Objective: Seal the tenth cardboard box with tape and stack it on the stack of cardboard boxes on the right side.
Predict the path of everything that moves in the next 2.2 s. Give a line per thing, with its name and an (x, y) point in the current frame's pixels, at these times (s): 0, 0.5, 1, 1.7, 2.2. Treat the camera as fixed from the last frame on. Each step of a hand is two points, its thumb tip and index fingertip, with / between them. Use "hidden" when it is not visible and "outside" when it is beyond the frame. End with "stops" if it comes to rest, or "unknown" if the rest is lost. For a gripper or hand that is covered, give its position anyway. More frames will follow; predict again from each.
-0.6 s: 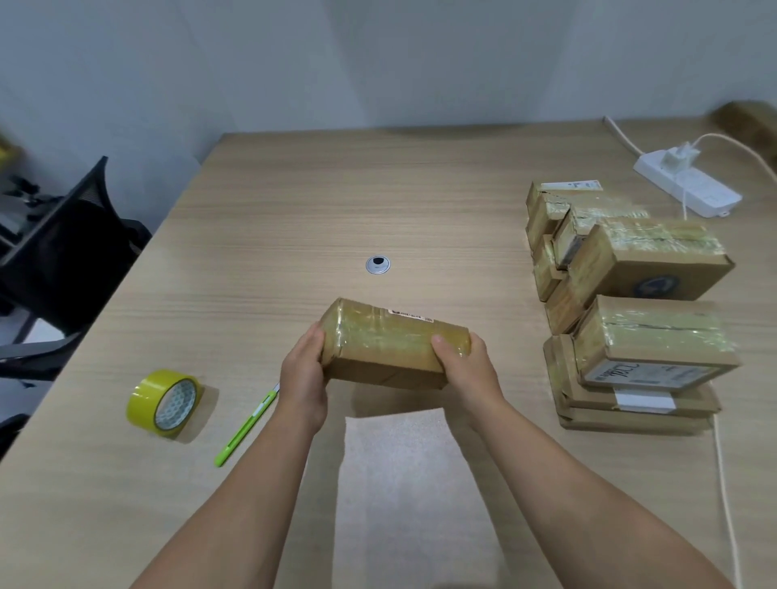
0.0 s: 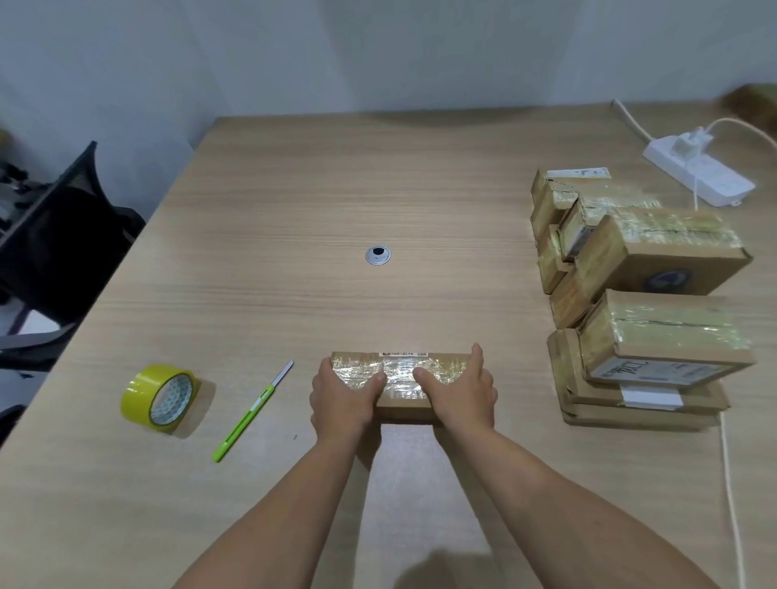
left hand: (386, 369)/(334, 358) (335, 373)/(336, 352) (391, 363)/(327, 357) (326, 370)/(328, 357) (325, 370)/(327, 355)
right hand: (418, 366)/(478, 345) (457, 362)/(467, 347) (413, 361)/(474, 348) (472, 359)/(473, 342) (482, 365)/(473, 349)

